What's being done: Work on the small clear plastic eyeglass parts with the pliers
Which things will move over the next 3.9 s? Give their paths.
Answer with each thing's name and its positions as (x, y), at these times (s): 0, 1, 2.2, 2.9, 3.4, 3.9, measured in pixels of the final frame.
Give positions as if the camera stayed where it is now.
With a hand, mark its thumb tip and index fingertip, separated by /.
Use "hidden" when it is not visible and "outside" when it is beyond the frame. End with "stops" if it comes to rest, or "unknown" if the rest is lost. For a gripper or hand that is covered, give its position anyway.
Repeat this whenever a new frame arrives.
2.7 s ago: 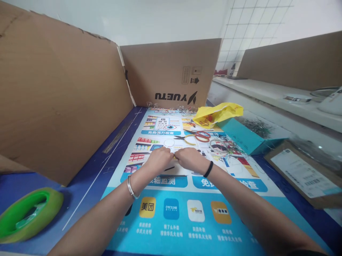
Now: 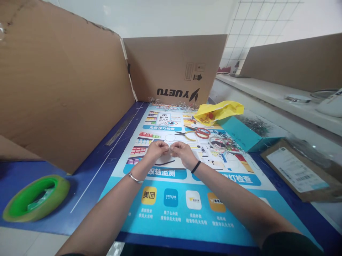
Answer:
thin clear eyeglass part: (169, 147) (170, 147) (163, 152) (169, 147) (173, 154) (173, 150)
left hand: (170, 148)/(168, 148) (172, 148)/(169, 148) (150, 145)/(152, 147) (162, 144)/(163, 145) (169, 152)/(170, 155) (168, 155)/(171, 156)
right hand: (171, 148)/(173, 148) (171, 148)/(173, 147) (182, 167)/(180, 170) (180, 157)/(180, 160) (182, 161)/(182, 164) (176, 152)/(177, 154)

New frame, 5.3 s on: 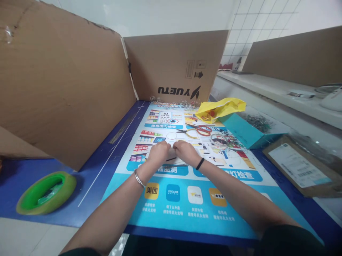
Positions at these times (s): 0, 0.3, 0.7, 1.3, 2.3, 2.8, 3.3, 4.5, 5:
thin clear eyeglass part: (172, 146) (171, 146) (171, 146) (171, 145) (172, 145) (168, 143) (162, 151) (161, 145) (169, 143)
left hand: (167, 149)/(168, 152) (166, 147)/(167, 150) (166, 147)/(167, 149) (168, 147)/(170, 147) (172, 146)/(171, 146) (165, 143)/(164, 143) (149, 141)/(151, 142) (150, 140)/(151, 141) (162, 140)/(165, 141)
right hand: (177, 149)/(175, 150) (177, 148)/(174, 149) (177, 149)/(173, 149) (174, 148)/(174, 147) (174, 146)/(175, 144) (174, 150)/(173, 149) (181, 165)/(180, 170) (174, 153)/(173, 155) (175, 148)/(174, 150)

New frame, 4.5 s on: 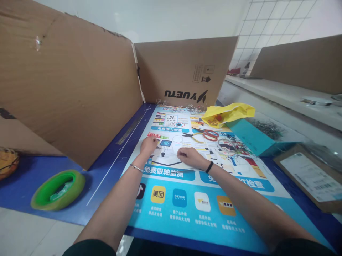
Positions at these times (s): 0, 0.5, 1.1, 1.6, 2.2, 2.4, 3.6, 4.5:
thin clear eyeglass part: (168, 148) (175, 147) (178, 149) (179, 149) (179, 150) (178, 150) (179, 148) (171, 149)
left hand: (156, 142)/(157, 144) (169, 144)/(171, 144) (175, 152)/(175, 153) (174, 152)/(175, 154) (174, 152)/(175, 154) (173, 151)/(175, 152) (180, 149)/(177, 149) (158, 140)/(159, 139)
right hand: (181, 157)/(180, 159) (182, 152)/(180, 154) (183, 152)/(181, 153) (181, 154)/(180, 155) (181, 153)/(180, 155) (182, 152)/(179, 154) (181, 149)/(182, 149) (188, 163)/(186, 166)

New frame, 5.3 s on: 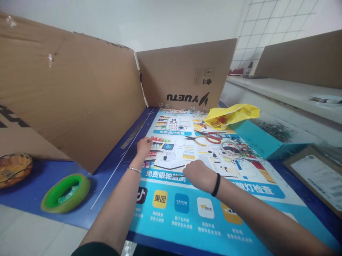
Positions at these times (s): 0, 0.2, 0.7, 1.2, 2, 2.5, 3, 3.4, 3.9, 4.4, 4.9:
thin clear eyeglass part: (168, 156) (169, 155) (171, 151) (169, 151) (183, 152) (182, 155) (182, 154) (180, 153) (181, 152) (181, 152) (173, 148)
left hand: (152, 143)/(152, 142) (152, 142)/(152, 141) (157, 147)/(156, 147) (155, 146)/(155, 148) (176, 155)/(177, 157) (179, 158)/(179, 160) (177, 157)/(177, 159) (174, 155)/(176, 157) (180, 153)/(179, 154) (181, 152)/(180, 153) (165, 148)/(166, 149)
right hand: (192, 173)/(191, 178) (194, 174)/(193, 178) (185, 160)/(184, 163) (184, 160)/(183, 161) (188, 152)/(185, 154) (185, 157)/(184, 160) (185, 157)/(183, 159) (185, 155)/(181, 157) (182, 153)/(183, 152) stops

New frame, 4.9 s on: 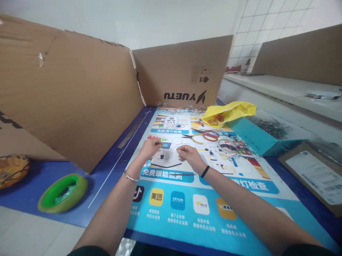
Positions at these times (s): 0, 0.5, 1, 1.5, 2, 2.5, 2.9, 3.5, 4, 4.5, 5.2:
thin clear eyeglass part: (169, 146) (164, 151) (167, 151) (172, 153) (174, 152) (167, 149) (166, 151) (165, 148) (171, 152) (172, 153) (179, 141)
left hand: (161, 147)/(163, 148) (150, 151)/(151, 152) (154, 152)/(155, 153) (167, 152)/(167, 154) (171, 152)/(169, 154) (152, 145)/(156, 141) (151, 147)/(155, 146) (152, 143)/(156, 142) (169, 157)/(168, 156) (170, 155)/(169, 155) (170, 137)/(173, 137)
right hand: (177, 151)/(178, 152) (176, 154)/(176, 155) (176, 154)/(176, 155) (178, 157)/(176, 159) (178, 155)/(177, 156) (179, 153)/(178, 154) (178, 154)/(177, 156) (192, 139)/(191, 133) (191, 138)/(192, 137) (188, 140)/(193, 139) (191, 129)/(189, 134)

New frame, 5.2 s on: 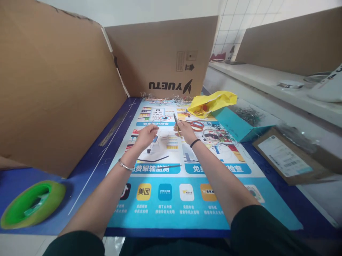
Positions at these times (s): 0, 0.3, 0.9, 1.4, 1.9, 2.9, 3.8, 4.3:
yellow-handled pliers: (177, 125) (177, 117) (169, 119) (173, 117) (169, 125) stops
thin clear eyeglass part: (166, 133) (167, 118) (163, 122) (165, 122) (161, 127) stops
left hand: (156, 130)/(159, 129) (161, 116)/(162, 114) (162, 120)/(163, 118) (157, 116)/(159, 118) (157, 117)/(156, 120) stops
right hand: (177, 120)/(176, 125) (171, 114)/(172, 119) (164, 122)/(165, 123) (169, 118)/(167, 118) (168, 126)/(169, 124) (168, 126)/(167, 123) (165, 130)/(169, 131) (166, 130)/(170, 132)

